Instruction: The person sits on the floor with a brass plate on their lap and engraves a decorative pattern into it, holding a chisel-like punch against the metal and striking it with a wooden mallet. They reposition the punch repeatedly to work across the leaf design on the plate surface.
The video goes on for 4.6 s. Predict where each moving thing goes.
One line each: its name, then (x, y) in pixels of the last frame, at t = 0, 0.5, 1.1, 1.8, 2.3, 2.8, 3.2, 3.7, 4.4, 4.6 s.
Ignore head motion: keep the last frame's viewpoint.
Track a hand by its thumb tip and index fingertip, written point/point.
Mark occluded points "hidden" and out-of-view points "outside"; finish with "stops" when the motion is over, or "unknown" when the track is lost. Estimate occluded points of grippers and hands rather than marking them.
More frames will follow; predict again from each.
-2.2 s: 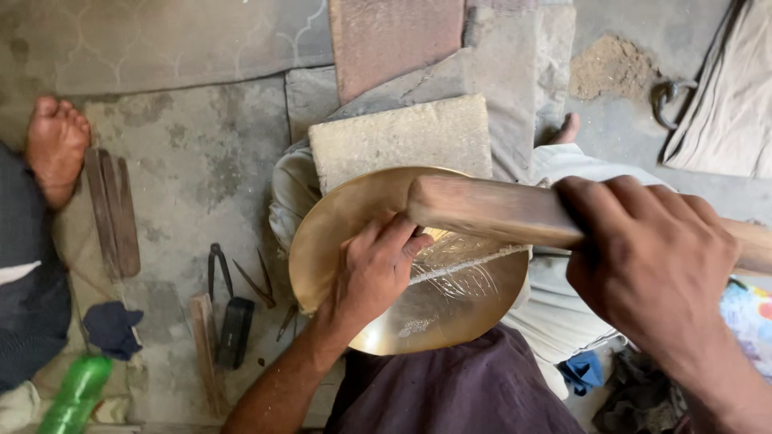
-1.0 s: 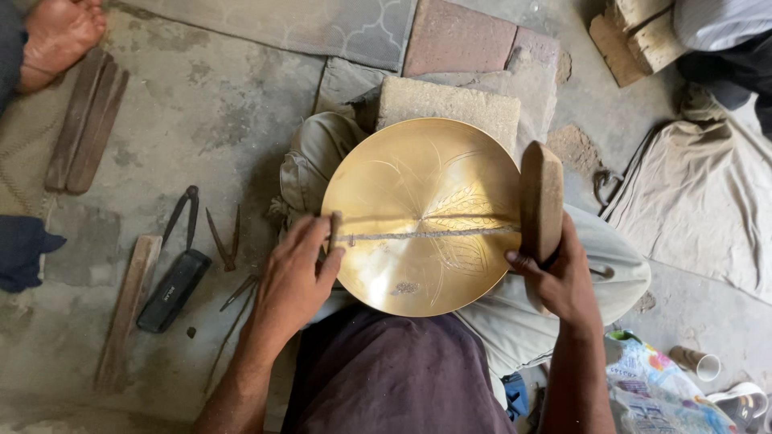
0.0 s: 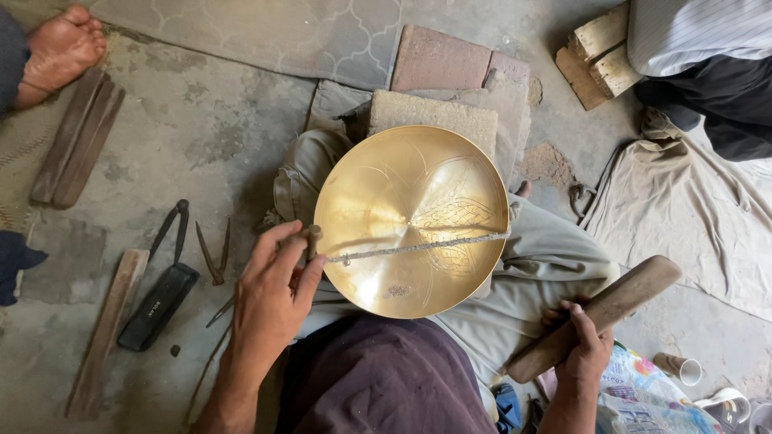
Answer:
wooden mallet: (594, 318) (584, 324) (562, 231) (540, 169) (526, 269) (502, 299) (536, 290) (556, 229) (531, 227) (536, 213)
metal engraving punch: (311, 245) (333, 196) (439, 159) (421, 162) (461, 200) (464, 176) (461, 202) (443, 172) (427, 152) (429, 154)
left hand: (325, 259)/(313, 233) (359, 216)/(348, 199) (434, 185)/(446, 145) (427, 186)/(421, 161) (431, 190)/(461, 192) (441, 188)/(464, 172) (435, 195)/(459, 191) (428, 185)/(446, 166) (431, 173)/(433, 139) (432, 176)/(437, 138)
right hand: (579, 297)/(580, 286) (564, 305)/(569, 296) (529, 260)/(570, 229) (540, 212)/(579, 171) (504, 293)/(539, 258) (488, 325)/(520, 297) (485, 308)/(530, 287) (520, 257)/(553, 228) (549, 257)/(559, 212) (544, 250)/(563, 209)

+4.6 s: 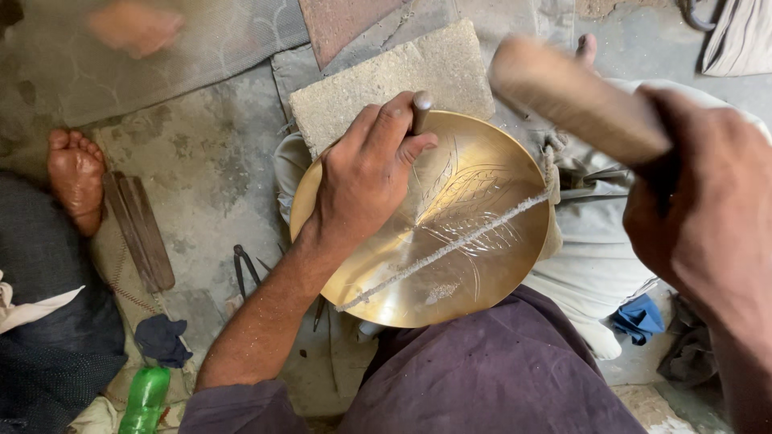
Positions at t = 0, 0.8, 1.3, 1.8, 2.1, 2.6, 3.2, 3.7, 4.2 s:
wooden mallet: (609, 118) (618, 161) (600, 204) (705, 102) (583, 73) (592, 89) (675, 39) (634, 135) (614, 208)
metal engraving punch: (419, 117) (466, 134) (499, 172) (472, 129) (427, 122) (429, 130) (430, 115) (492, 137) (507, 165)
left hand: (436, 139)/(417, 93) (454, 159)/(461, 123) (447, 167)/(487, 157) (452, 151)/(463, 120) (444, 145)/(423, 108) (446, 148)/(426, 108) (446, 139)/(426, 103) (450, 154)/(484, 128) (463, 166)/(488, 155)
right hand: (637, 168)/(657, 98) (655, 186)/(650, 132) (590, 232)/(628, 190) (647, 159)/(694, 95) (646, 101)/(664, 25) (656, 107)/(632, 43) (614, 115)/(634, 36) (629, 175)/(655, 138) (597, 221)/(628, 189)

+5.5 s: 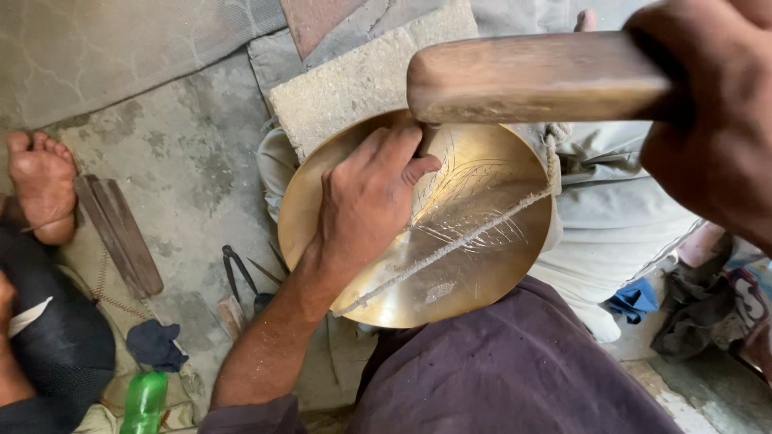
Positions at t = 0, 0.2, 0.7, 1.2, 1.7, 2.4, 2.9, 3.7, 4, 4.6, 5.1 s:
wooden mallet: (585, 78) (589, 116) (608, 199) (620, 194) (691, 176) (556, 71) (589, 70) (618, 161) (682, 156) (674, 45) (588, 105)
metal engraving punch: (426, 139) (437, 145) (496, 169) (500, 129) (510, 153) (412, 134) (430, 132) (512, 149) (520, 167) (416, 141) (427, 147)
left hand: (439, 159)/(419, 115) (443, 160)/(436, 129) (450, 170)/(476, 164) (458, 141)/(482, 130) (459, 147)/(487, 133) (434, 149)/(411, 128) (444, 152)/(422, 119) (470, 158)/(481, 140) (472, 154)/(479, 159) (433, 163)/(410, 135) (437, 162)/(418, 139)
right hand: (664, 92)/(634, 38) (663, 128)/(671, 53) (603, 225)/(632, 192) (609, 227)/(631, 202) (610, 210)/(661, 172) (687, 89)/(651, 36) (691, 89)/(659, 30) (633, 193)/(659, 155) (608, 198)/(647, 170) (651, 102)/(640, 62) (663, 125)/(642, 72)

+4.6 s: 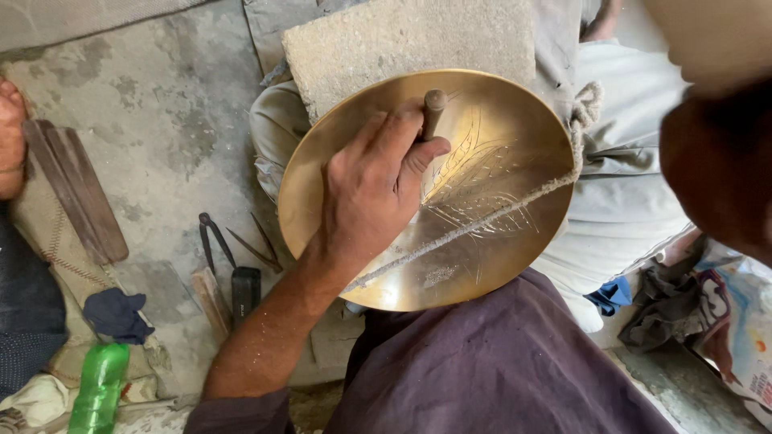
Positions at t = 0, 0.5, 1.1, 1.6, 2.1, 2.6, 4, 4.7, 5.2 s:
wooden mallet: (718, 42) (614, 98) (713, 35) (578, 202) (611, 200) (731, 88) (608, 220) (725, 113) (553, 100)
metal engraving punch: (431, 118) (442, 126) (449, 117) (514, 169) (495, 139) (430, 116) (495, 123) (511, 133) (408, 146)
left hand: (446, 144)/(425, 110) (450, 144)/(432, 116) (458, 145)/(444, 113) (468, 161)/(494, 156) (466, 154)/(484, 135) (454, 147)/(431, 112) (467, 160)/(479, 127) (454, 143)/(492, 127) (429, 151)/(404, 141)
right hand: (681, 102)/(679, 57) (686, 127)/(679, 68) (701, 96)/(703, 36) (588, 230)/(617, 211) (611, 230)/(635, 207) (652, 142)/(671, 103) (588, 245)/(620, 216) (645, 174)/(684, 133) (680, 120)/(641, 36)

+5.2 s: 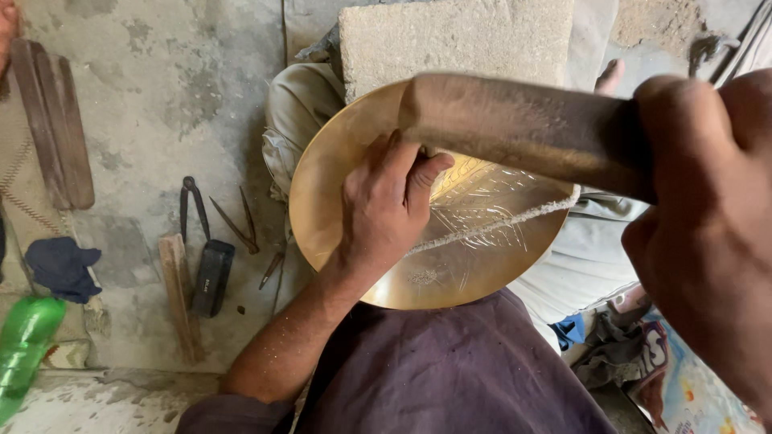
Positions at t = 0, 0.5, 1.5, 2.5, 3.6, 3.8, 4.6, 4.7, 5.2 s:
wooden mallet: (573, 135) (517, 129) (604, 147) (573, 217) (629, 261) (626, 259) outside (763, 94) outside
metal engraving punch: (428, 151) (436, 151) (452, 152) (506, 169) (320, 192) (368, 146) (493, 66) (488, 68) (491, 72)
left hand: (447, 159)/(426, 145) (444, 163)/(425, 157) (464, 173)/(454, 140) (465, 173)/(484, 163) (352, 209)/(338, 178) (402, 171)/(379, 135) (499, 94)/(506, 33) (499, 94)/(496, 43) (497, 102)/(497, 49)
right hand: (674, 174)/(661, 95) (655, 169)/(635, 103) (669, 177)/(671, 139) (586, 247)/(603, 206) (583, 252)/(607, 237) (581, 253)/(608, 230) (726, 143)/outside (751, 106)/outside (744, 93)/outside

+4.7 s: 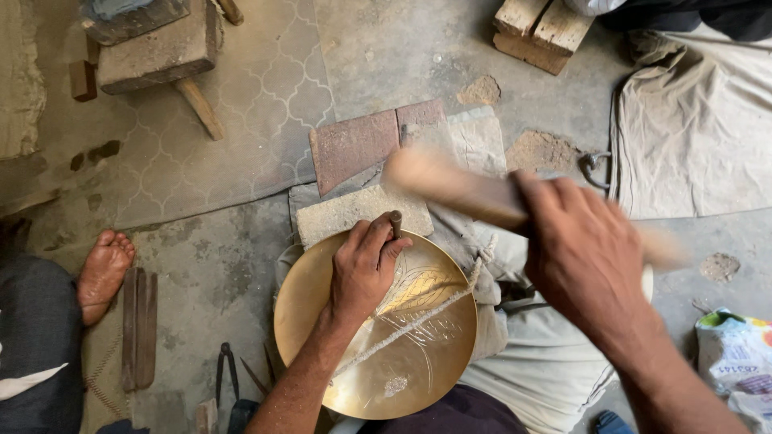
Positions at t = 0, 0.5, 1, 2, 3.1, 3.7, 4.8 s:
wooden mallet: (531, 207) (538, 164) (558, 209) (564, 258) (555, 256) (530, 248) (478, 186)
metal engraving punch: (396, 228) (397, 230) (409, 233) (428, 244) (428, 258) (360, 238) (390, 225)
left hand: (409, 240)/(395, 214) (408, 245)/(395, 217) (416, 256)/(405, 222) (420, 269)/(418, 240) (416, 279)/(424, 251) (384, 250)/(367, 234) (397, 245)/(385, 218)
right hand: (532, 214)/(535, 171) (529, 208)/(544, 177) (530, 233)/(542, 209) (549, 264)/(551, 247) (540, 283)/(540, 269) (549, 274)/(552, 246) (537, 198)/(498, 173)

